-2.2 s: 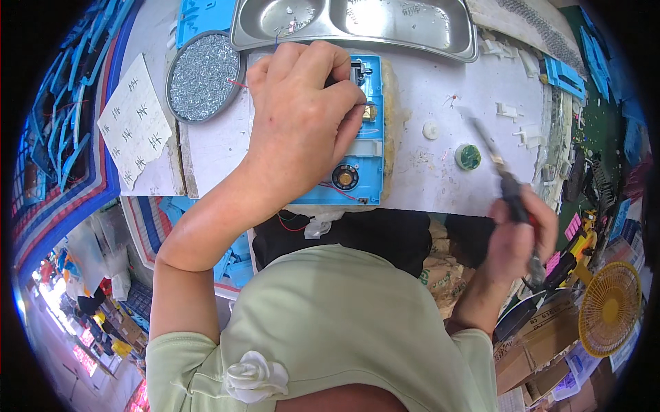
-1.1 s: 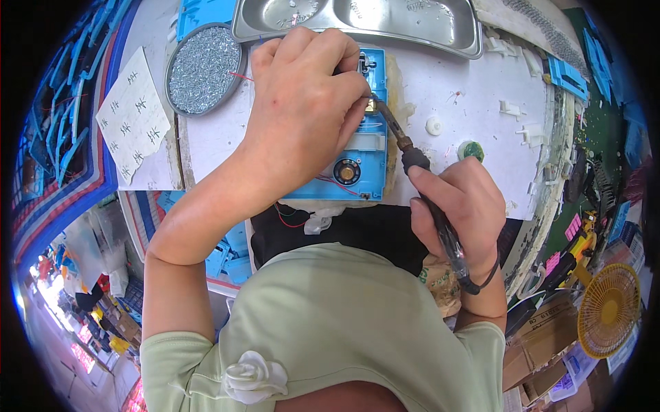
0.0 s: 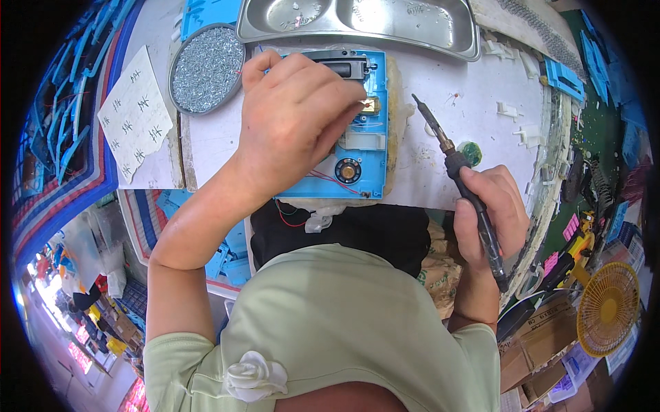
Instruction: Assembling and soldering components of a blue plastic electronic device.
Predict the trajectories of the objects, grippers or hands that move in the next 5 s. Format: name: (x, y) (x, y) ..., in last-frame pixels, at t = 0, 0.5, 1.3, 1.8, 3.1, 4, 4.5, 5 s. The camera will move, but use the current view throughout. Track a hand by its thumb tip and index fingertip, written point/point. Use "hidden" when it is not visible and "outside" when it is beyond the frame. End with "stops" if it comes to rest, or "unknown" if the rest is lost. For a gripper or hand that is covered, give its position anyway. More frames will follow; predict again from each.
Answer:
black soldering iron: (463, 181) (441, 191) (429, 192) (437, 198) (450, 194) (399, 58) (349, 59) (412, 68)
left hand: (347, 107)/(357, 100) (350, 118)/(358, 113) (347, 120)/(357, 115) (348, 118)/(356, 116) (348, 116)/(357, 112) (320, 93)/(320, 86) (321, 96)/(319, 88) (318, 101)/(313, 95)
right hand: (455, 196)/(465, 169) (432, 202)/(439, 178) (423, 204)/(423, 183) (429, 208)/(432, 187) (441, 204)/(449, 185) (370, 100)/(386, 31) (339, 86)/(316, 32) (380, 97)/(396, 46)

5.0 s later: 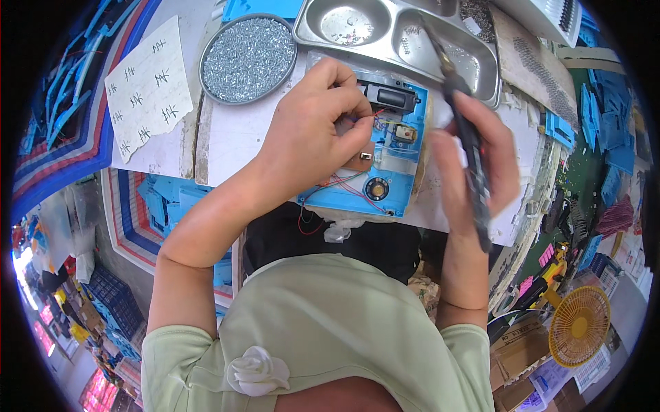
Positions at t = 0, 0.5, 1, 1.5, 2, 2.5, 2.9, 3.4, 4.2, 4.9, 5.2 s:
black soldering iron: (462, 115) (455, 188) (436, 182) (445, 182) (439, 177) (454, 166) (456, 194) (465, 207) (505, 211) (431, 129) (437, 128)
left hand: (363, 120)/(360, 113) (358, 116)/(355, 110) (359, 114)/(355, 108) (360, 113)/(355, 108) (362, 113)/(356, 109) (362, 113)/(355, 109) (362, 114)/(355, 109) (360, 110)/(353, 106) (392, 161)/(395, 154) (385, 148)/(384, 135) (385, 150)/(383, 138)
right hand: (427, 132)/(457, 95) (438, 191)/(459, 175) (421, 185)/(432, 173) (432, 185)/(442, 171) (426, 178)/(437, 163) (439, 172)/(453, 152) (443, 202)/(462, 183) (452, 215)/(473, 200) (500, 220)/(514, 204) (404, 145)/(428, 105) (406, 144)/(429, 106)

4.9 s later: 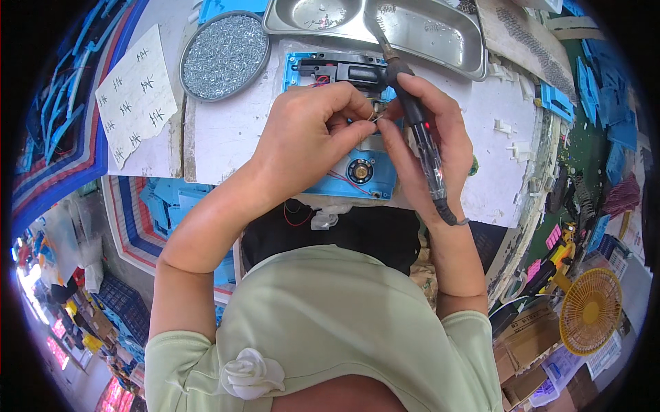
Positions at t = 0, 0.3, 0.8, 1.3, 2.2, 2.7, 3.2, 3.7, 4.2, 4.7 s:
black soldering iron: (410, 103) (416, 101) (475, 204) (435, 208) (456, 208) (449, 208) (438, 206) (482, 207) (568, 276) (587, 242)
left hand: (366, 128)/(364, 115) (366, 130)/(362, 119) (351, 156)/(358, 146) (348, 156)/(355, 145) (349, 158)/(356, 151) (353, 159)/(361, 152) (353, 159)/(359, 153) (354, 159)/(360, 154) (340, 153)/(347, 145) (338, 157)/(348, 147)
right hand: (385, 123)/(403, 78) (387, 122)/(405, 79) (466, 216)/(481, 188) (430, 215)/(434, 199) (454, 218)/(463, 196) (448, 218)/(456, 197) (433, 211)/(439, 190) (493, 211)/(489, 191) (572, 275)/(574, 270) (589, 233)/(588, 225)

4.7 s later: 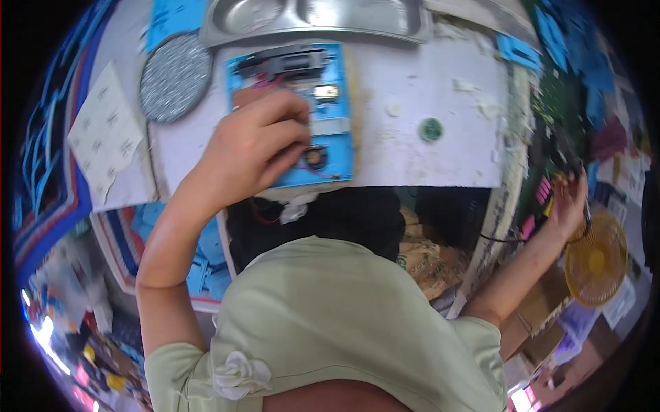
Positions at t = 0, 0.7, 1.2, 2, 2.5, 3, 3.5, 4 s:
black soldering iron: (580, 187) (568, 152) stops
blue plastic cover: hidden hidden hidden hidden hidden hidden (553, 30) (538, 48)
left hand: (293, 151)/(300, 138) (284, 147)/(292, 129) (279, 128)/(290, 112) (303, 112)/(314, 97) (308, 114)/(316, 100) (297, 106)/(299, 90) (295, 90)/(296, 59) (278, 78)/(285, 6)
right hand: (580, 179)/(577, 170) (328, 170)/(327, 156) (336, 153)/(336, 141) (346, 92)/(361, 89) (352, 91)/(357, 94) (391, 65)/(394, 67) (555, 47)/(563, 47) (614, 100)/(613, 79)

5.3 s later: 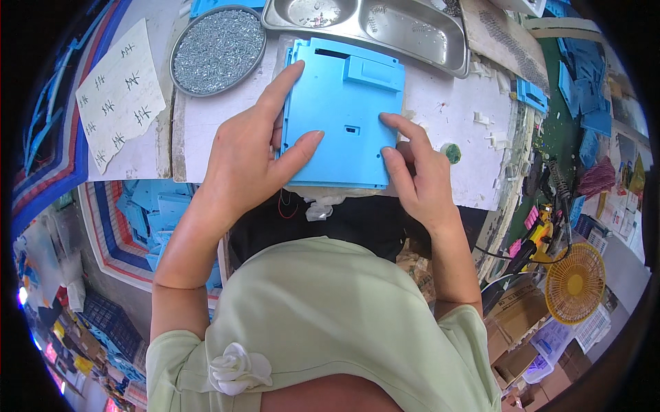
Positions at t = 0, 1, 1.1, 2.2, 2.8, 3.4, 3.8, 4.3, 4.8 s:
left hand: (314, 138)/(297, 66) (250, 103)/(246, 80) (234, 84)/(230, 67) (303, 72)/(289, 67) (303, 84)/(291, 72) (222, 57)/(219, 52) (214, 52)/(208, 50) (360, 161)/(364, 154) (353, 174)/(370, 157)
right hand: (386, 150)/(385, 117) (389, 147)/(387, 116) (391, 147)/(389, 118) (401, 64)/(402, 58) (398, 70)/(395, 59) (389, 118)/(389, 100) (384, 129)/(383, 110) (459, 74)/(468, 50) unknown

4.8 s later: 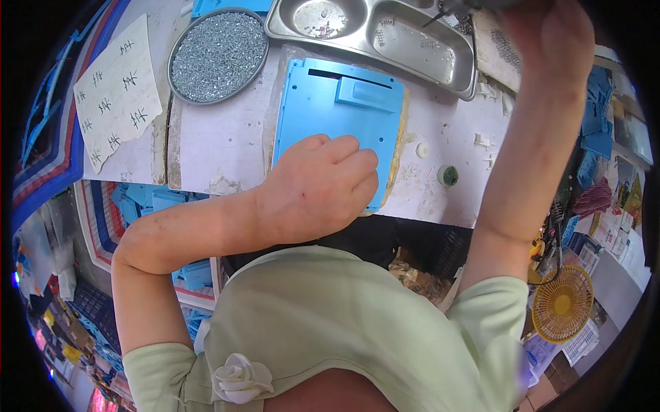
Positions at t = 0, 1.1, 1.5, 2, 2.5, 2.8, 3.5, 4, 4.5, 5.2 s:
gray electric screwdriver: (505, 4) (552, 131) (575, 145) (574, 133) (591, 49) hidden (552, 286) (535, 299) (511, 306) (454, 299)
left hand: (349, 195)/(367, 179) (352, 190)/(371, 170) (393, 89)/(393, 76) (385, 73)/(378, 68) (226, 58)/(219, 51) (221, 52)/(219, 49) (351, 181)/(348, 169) (355, 186)/(358, 175) (359, 216)/(371, 203) (337, 177)/(321, 174)

